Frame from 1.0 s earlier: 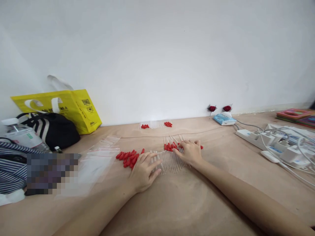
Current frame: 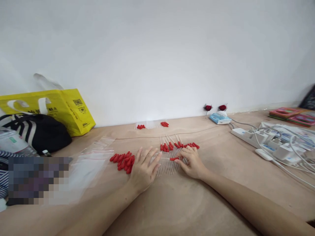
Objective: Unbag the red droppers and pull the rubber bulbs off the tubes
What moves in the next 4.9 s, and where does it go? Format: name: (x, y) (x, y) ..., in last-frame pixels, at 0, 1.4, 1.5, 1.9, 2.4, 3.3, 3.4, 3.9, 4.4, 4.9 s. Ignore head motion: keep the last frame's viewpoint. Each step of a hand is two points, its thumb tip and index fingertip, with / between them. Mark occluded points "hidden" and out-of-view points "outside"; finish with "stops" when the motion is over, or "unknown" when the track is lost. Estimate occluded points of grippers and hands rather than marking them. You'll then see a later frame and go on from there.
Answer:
red rubber bulb: (174, 159) (169, 168) (169, 169) (190, 136) (198, 141) hidden hidden hidden hidden hidden
clear dropper tube: (164, 159) (163, 169) (163, 170) (153, 149) (156, 161) hidden hidden hidden hidden hidden
red rubber bulb: hidden hidden hidden hidden hidden (171, 145) (167, 145) (170, 144) (170, 167) (167, 170)
clear dropper tube: hidden hidden hidden hidden hidden hidden hidden (167, 139) (162, 168) (161, 171)
left hand: (159, 164)/(163, 156) (163, 168)/(165, 169) (162, 168)/(165, 169) (150, 151)/(153, 154) (157, 151)/(157, 149) (147, 170)/(150, 170) (146, 169)/(149, 170) (147, 169)/(149, 171) (160, 170)/(164, 165) (160, 170)/(163, 171)
right hand: (176, 160)/(176, 161) (172, 170)/(170, 172) (172, 170)/(170, 171) (189, 139)/(188, 140) (193, 139)/(196, 145) (167, 145)/(171, 147) (164, 144)/(168, 147) (167, 143)/(169, 147) (170, 168)/(172, 168) (169, 171)/(169, 171)

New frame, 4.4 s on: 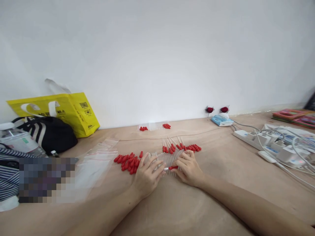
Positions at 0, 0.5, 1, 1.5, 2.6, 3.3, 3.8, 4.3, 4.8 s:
red rubber bulb: (173, 168) (170, 171) (187, 148) (196, 140) hidden hidden hidden hidden hidden
clear dropper tube: (165, 169) (163, 172) (151, 155) (160, 160) hidden hidden hidden hidden hidden
red rubber bulb: hidden hidden hidden hidden (177, 147) (174, 155) (167, 169) (164, 172) (174, 163)
clear dropper tube: hidden hidden hidden hidden (172, 142) (165, 153) (159, 171) (158, 173) (149, 165)
left hand: (162, 171)/(167, 166) (162, 171)/(165, 172) (148, 157)/(152, 158) (160, 157)/(161, 152) (146, 167)/(148, 168) (148, 168)/(150, 158) (158, 172)/(163, 169) (159, 172)/(163, 172) (152, 169)/(155, 170)
right hand: (173, 169)/(174, 169) (172, 172)/(171, 172) (187, 148)/(185, 147) (194, 141)/(195, 144) (173, 146)/(177, 150) (175, 156)/(177, 158) (168, 172)/(169, 169) (166, 172)/(165, 172) (174, 165)/(172, 165)

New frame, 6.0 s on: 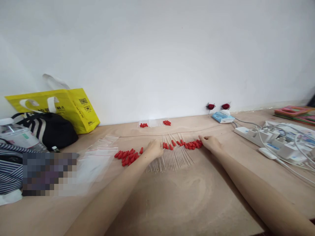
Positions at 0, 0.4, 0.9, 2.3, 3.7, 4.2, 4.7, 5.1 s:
red rubber bulb: (179, 144) (180, 141) hidden (170, 167) (201, 136) hidden hidden hidden
clear dropper tube: (174, 138) (175, 138) hidden (164, 168) (164, 156) hidden hidden hidden
red rubber bulb: hidden hidden hidden (179, 143) (179, 143) (179, 143) (181, 149) (182, 154)
clear dropper tube: hidden hidden hidden (174, 138) (174, 138) (174, 138) (173, 137) (170, 153)
left hand: (162, 151)/(163, 151) (146, 164)/(149, 164) (148, 165)/(150, 166) (164, 166)/(168, 167) (163, 155)/(166, 152) (160, 158)/(162, 156) (151, 161)/(153, 161) (153, 161)/(154, 150)
right hand: (200, 136)/(201, 142) (178, 141)/(180, 143) unknown

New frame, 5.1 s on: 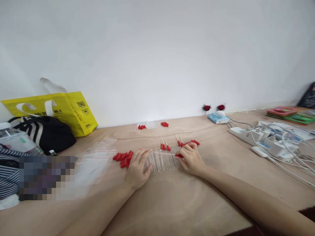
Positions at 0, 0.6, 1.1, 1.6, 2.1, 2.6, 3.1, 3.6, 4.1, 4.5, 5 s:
red rubber bulb: (179, 155) (169, 168) (169, 171) (194, 136) (204, 138) (204, 138) hidden hidden hidden hidden hidden
clear dropper tube: (167, 154) (162, 168) (163, 171) (156, 150) (164, 156) hidden hidden hidden hidden hidden hidden
red rubber bulb: hidden (180, 143) (180, 143) (180, 143) (180, 143) (180, 143) (180, 145) (181, 147) (170, 167) (169, 168) (177, 157)
clear dropper tube: hidden (177, 138) (177, 138) (177, 138) (177, 138) (177, 138) (176, 138) (170, 145) (164, 168) (162, 169) (158, 163)
left hand: (151, 163)/(152, 152) (162, 169)/(163, 169) (161, 171)/(162, 172) (152, 151)/(156, 150) (163, 156)/(164, 155) (157, 158)/(158, 154) (145, 163)/(147, 164) (147, 166)/(150, 161) (164, 166)/(166, 165) (162, 168)/(165, 168) (156, 163)/(159, 164)
right hand: (177, 156)/(178, 157) (169, 170)/(167, 166) (172, 171)/(170, 172) (193, 138)/(192, 137) (199, 137)/(199, 141) (200, 135)/(200, 141) (179, 140)/(181, 141) (177, 147)/(178, 148) (170, 167)/(170, 166) (169, 168)/(170, 168) (178, 158)/(176, 158)

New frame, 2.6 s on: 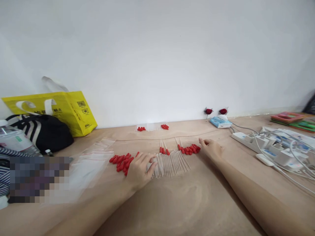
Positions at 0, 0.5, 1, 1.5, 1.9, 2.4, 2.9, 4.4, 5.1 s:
red rubber bulb: (179, 147) (180, 149) (181, 151) (169, 173) (167, 173) (176, 162) (206, 143) hidden hidden
clear dropper tube: (176, 141) (176, 141) (169, 149) (162, 174) (159, 175) (155, 168) (162, 162) hidden hidden
red rubber bulb: hidden hidden hidden (182, 150) (182, 150) (182, 150) (182, 150) (179, 145) (166, 175)
clear dropper tube: hidden hidden hidden (180, 143) (180, 143) (180, 143) (180, 143) (177, 140) (158, 176)
left hand: (155, 162)/(156, 158) (143, 167)/(144, 168) (145, 170)/(148, 165) (163, 171)/(165, 170) (160, 173)/(164, 173) (154, 168)/(157, 169) (164, 155)/(165, 158) (146, 171)/(149, 172) (158, 174)/(162, 172)
right hand: (201, 139)/(201, 145) (179, 144)/(181, 144) (177, 151)/(178, 153) (169, 172)/(168, 171) (168, 173)/(168, 173) (177, 163)/(176, 163) (200, 142)/(203, 146) (178, 139)/(179, 143) (163, 175)/(164, 173)

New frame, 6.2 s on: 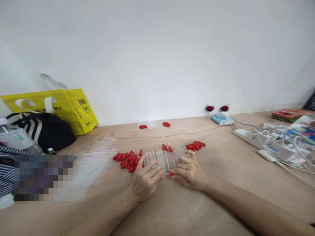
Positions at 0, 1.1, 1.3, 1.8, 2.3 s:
red rubber bulb: (171, 174) (193, 134) hidden hidden hidden
clear dropper tube: (165, 174) (171, 156) (173, 159) hidden hidden
left hand: (163, 174)/(165, 174) (170, 155)/(173, 153) (170, 159)/(172, 155) (160, 157)/(162, 154) (153, 168)/(155, 169)
right hand: (172, 175)/(172, 173) (190, 138)/(189, 138) (189, 141)/(189, 142) (185, 139)/(187, 140) (167, 146)/(172, 150)

